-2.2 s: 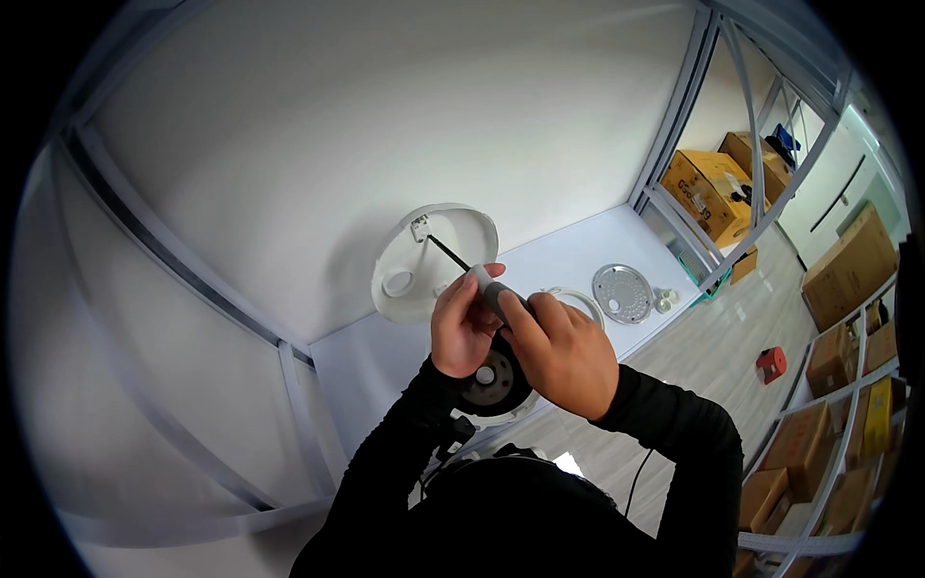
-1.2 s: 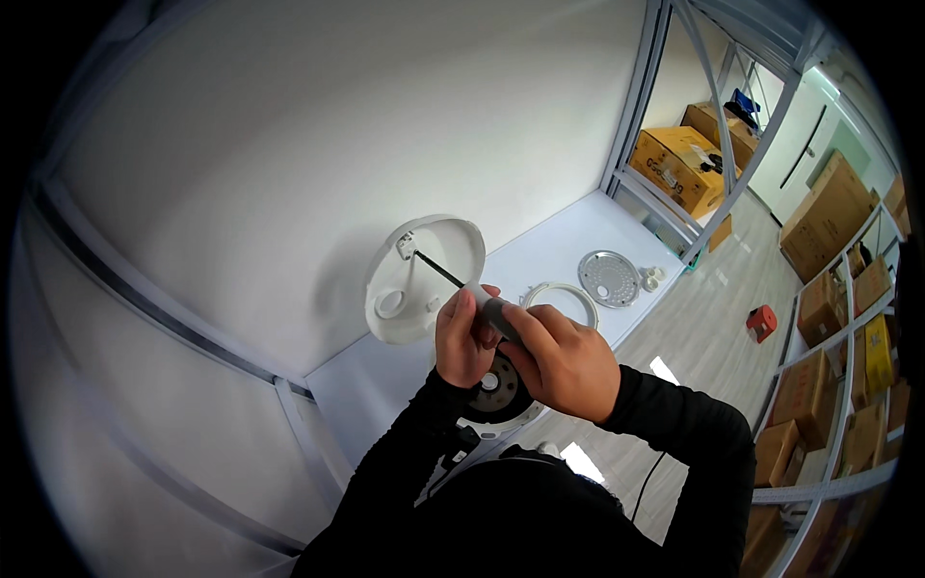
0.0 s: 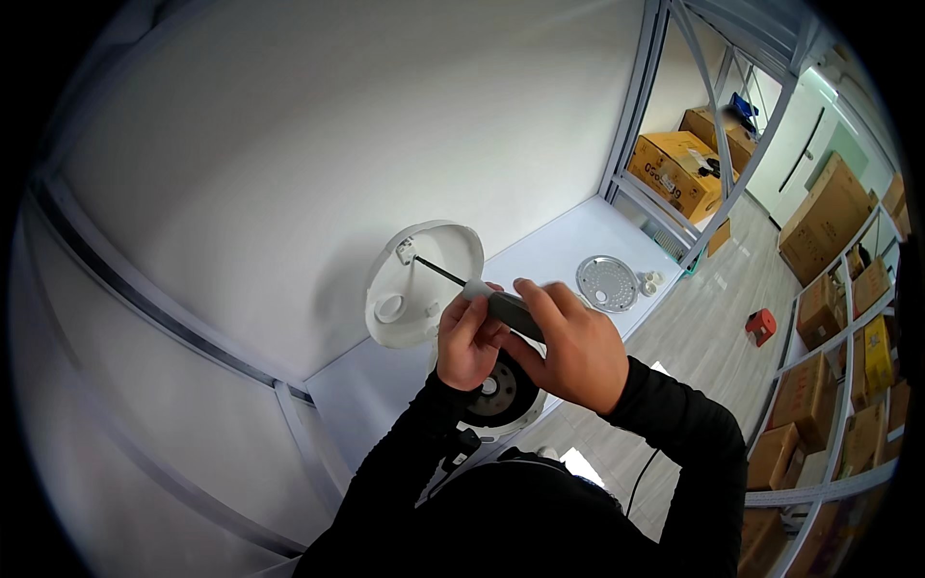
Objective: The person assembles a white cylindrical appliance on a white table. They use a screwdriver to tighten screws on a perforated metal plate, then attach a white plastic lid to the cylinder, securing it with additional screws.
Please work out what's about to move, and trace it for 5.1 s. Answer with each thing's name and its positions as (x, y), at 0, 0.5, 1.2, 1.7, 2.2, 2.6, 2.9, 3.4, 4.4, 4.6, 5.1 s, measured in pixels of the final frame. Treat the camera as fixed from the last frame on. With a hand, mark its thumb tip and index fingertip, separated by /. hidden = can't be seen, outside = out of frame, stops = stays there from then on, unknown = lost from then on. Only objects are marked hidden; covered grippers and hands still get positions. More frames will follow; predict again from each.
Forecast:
gray-handled screwdriver: (476, 292) (476, 295) (486, 294) (541, 324) (602, 326) (622, 330) (655, 291) (613, 304) (477, 307) stops
small metal screw: (413, 256) (415, 255) (420, 260) (440, 297) (489, 318) hidden hidden hidden hidden hidden hidden
left hand: (473, 296)/(494, 284) (454, 302)/(489, 294) (457, 296)/(484, 283) (429, 303)/(458, 295) (489, 335)/(491, 315) (507, 329)/(518, 328) (511, 331)/(521, 331) (497, 345)/(503, 330) (449, 303)/(468, 311) stops
right hand: (517, 335)/(520, 294) (506, 345)/(514, 302) (529, 342)/(520, 310) (581, 359)/(579, 335) (639, 346)/(638, 326) (654, 342)/(652, 324) (686, 307)/(687, 288) (649, 322)/(649, 300) (509, 350)/(512, 319) (501, 356)/(506, 327) (498, 357)/(498, 327)

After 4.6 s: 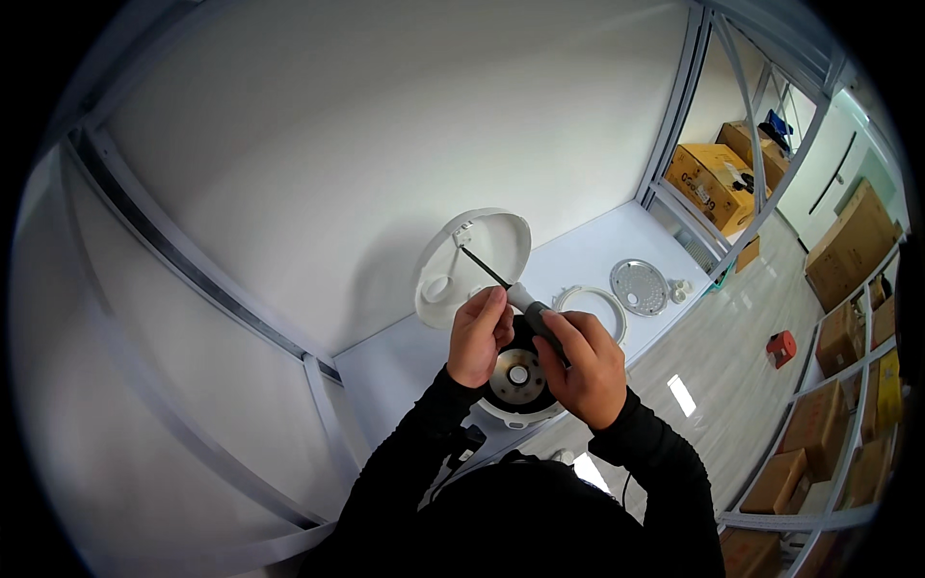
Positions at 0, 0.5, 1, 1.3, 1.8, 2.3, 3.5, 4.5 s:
left hand: (496, 287)/(507, 304) (494, 285)/(510, 298) (497, 281)/(523, 275) (498, 279)/(524, 279) (496, 284)/(524, 285) (496, 289)/(527, 286) (505, 288)/(519, 304) (503, 291)/(520, 306)
right hand: (540, 342)/(548, 313) (537, 343)/(542, 312) (546, 347)/(544, 299) (552, 339)/(524, 301) (554, 344)/(531, 308) (543, 338)/(535, 298) (554, 345)/(535, 306) (542, 341)/(544, 296)

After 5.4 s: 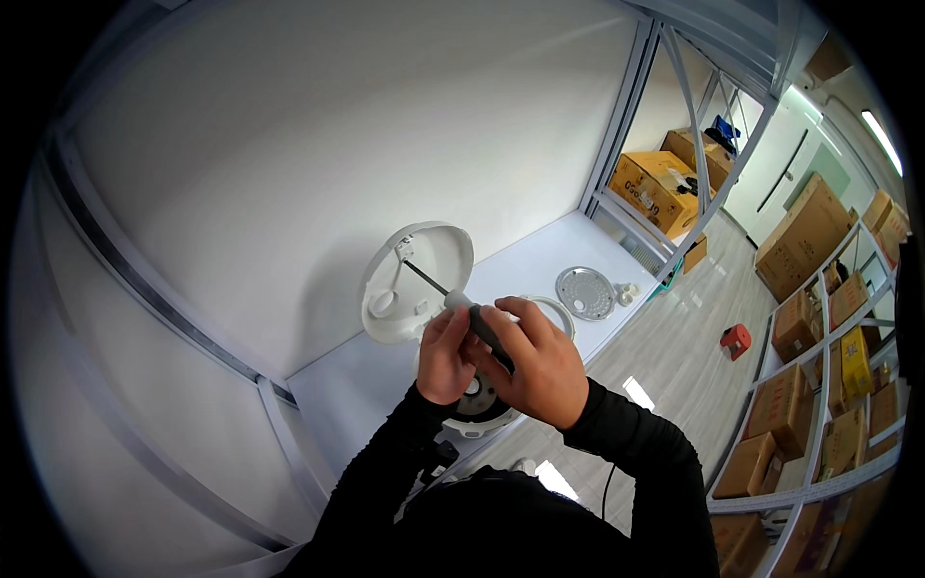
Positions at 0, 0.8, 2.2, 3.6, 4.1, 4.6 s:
gray-handled screwdriver: (458, 302) (462, 301) (513, 328) (642, 266) (650, 281) (636, 277)
small metal screw: (403, 260) (405, 258) (431, 289) hidden hidden hidden
left hand: (455, 306)/(473, 318) (455, 303)/(470, 323) (425, 293)/(453, 294) (536, 344)/(539, 347) (533, 349)/(537, 347) (526, 342)/(531, 340)
right hand: (490, 355)/(487, 317) (495, 347)/(491, 317) (546, 361)/(547, 350) (661, 279)/(665, 271) (668, 289)/(670, 282) (656, 285)/(658, 278)

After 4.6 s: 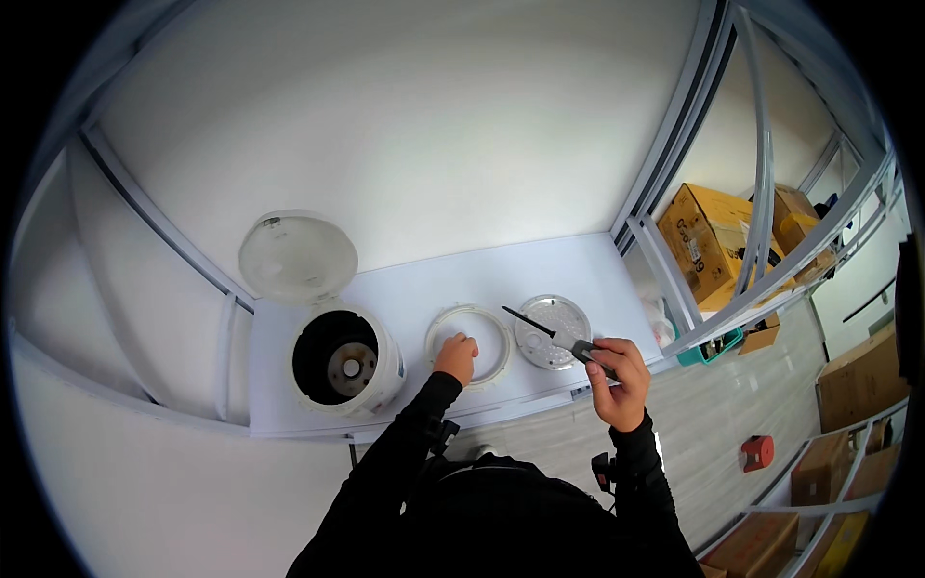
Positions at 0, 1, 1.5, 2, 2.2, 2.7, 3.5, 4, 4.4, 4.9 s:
gray-handled screwdriver: (565, 341) (595, 297) (475, 340) (392, 357) (379, 364) (399, 381) (386, 383) (381, 383) (372, 389) (374, 375)
white rice cooker with hinged lid: (344, 358) (344, 358) (344, 358) (344, 358) (353, 357) (359, 348) (365, 353) (362, 349) (362, 347) (354, 349)
curved white plastic handle: hidden hidden hidden hidden hidden (327, 290) (327, 340) (323, 330) (313, 329) (247, 319)
left hand: (466, 355)/(472, 355) (477, 343)/(481, 341) (384, 344)/(383, 341) (268, 306)/(234, 272) (279, 291)/(259, 257) (282, 331)/(278, 307) (318, 408)/(309, 373) (344, 356)/(326, 354) (338, 349)/(322, 347) (274, 345)/(269, 345)
right hand: (591, 364)/(596, 355) (607, 335)/(620, 318) (470, 357)/(480, 335) (395, 366)/(397, 350) (382, 369)/(383, 353) (380, 369)/(384, 326) (375, 398)/(381, 356) (374, 396)/(370, 359) (372, 401)/(365, 361) (367, 389)/(366, 351)

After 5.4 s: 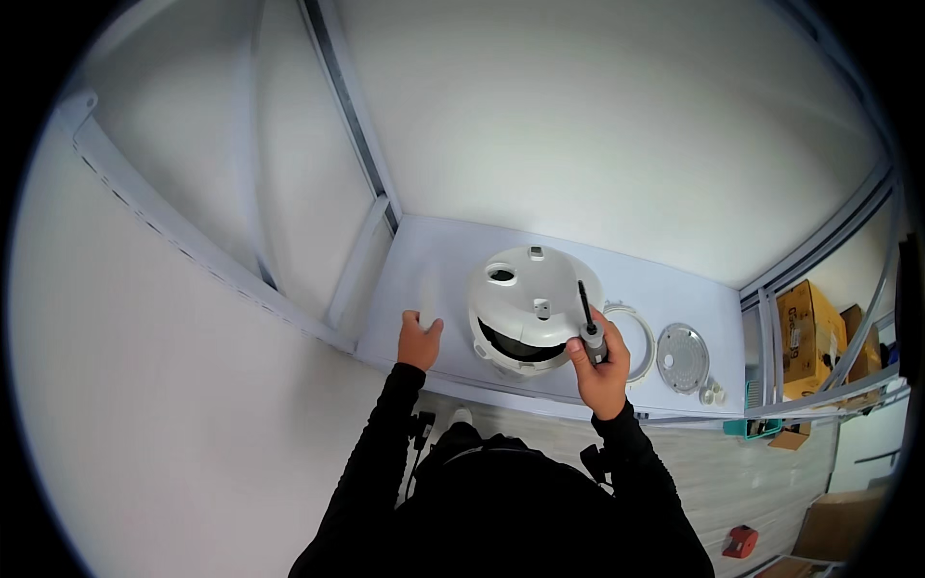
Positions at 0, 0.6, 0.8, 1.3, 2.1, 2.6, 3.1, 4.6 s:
gray-handled screwdriver: (593, 335) (582, 343) (579, 345) (575, 346) (581, 340) (595, 294) (574, 350) (588, 330)
curved white plastic handle: (429, 299) (465, 323) (466, 329) hidden hidden hidden hidden hidden
left hand: (440, 321)/(424, 318) (467, 328)/(456, 330) (468, 331)/(460, 331) (462, 310)/(458, 303) (487, 298)/(475, 271) (474, 319)/(460, 302) (485, 296)/(478, 254) (515, 366)/(499, 345)
right hand: (569, 342)/(587, 308) (566, 356)/(583, 322) (565, 358)/(581, 322) (568, 362)/(583, 323) (571, 361)/(586, 333) (591, 316)/(601, 295) (570, 375)/(584, 347) (577, 350)/(593, 325)

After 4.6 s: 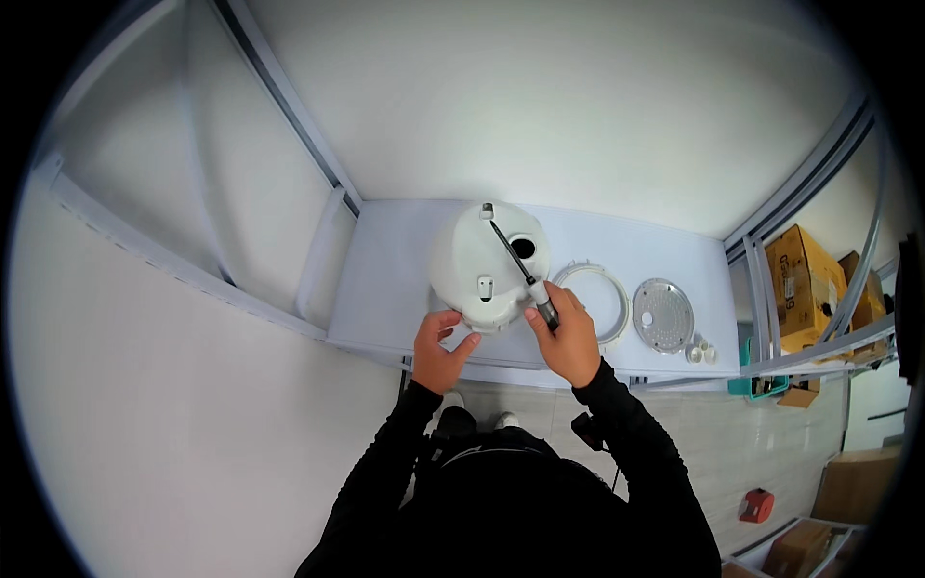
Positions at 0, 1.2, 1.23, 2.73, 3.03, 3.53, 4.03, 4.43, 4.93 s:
gray-handled screwdriver: (538, 290) (491, 382) stops
left hand: (473, 335)/(456, 316) (486, 391)/(496, 351) (486, 391)/(496, 350) (495, 379)/(505, 371) (490, 376)/(503, 371) (491, 384)/(504, 375) stops
right hand: (528, 312)/(544, 285) (484, 411)/(499, 385) (485, 411)/(498, 384) (479, 422)/(493, 399) (485, 422)/(501, 402) (474, 424)/(499, 405) (484, 427)/(502, 404) (466, 428)/(492, 406) (475, 426)/(500, 403)

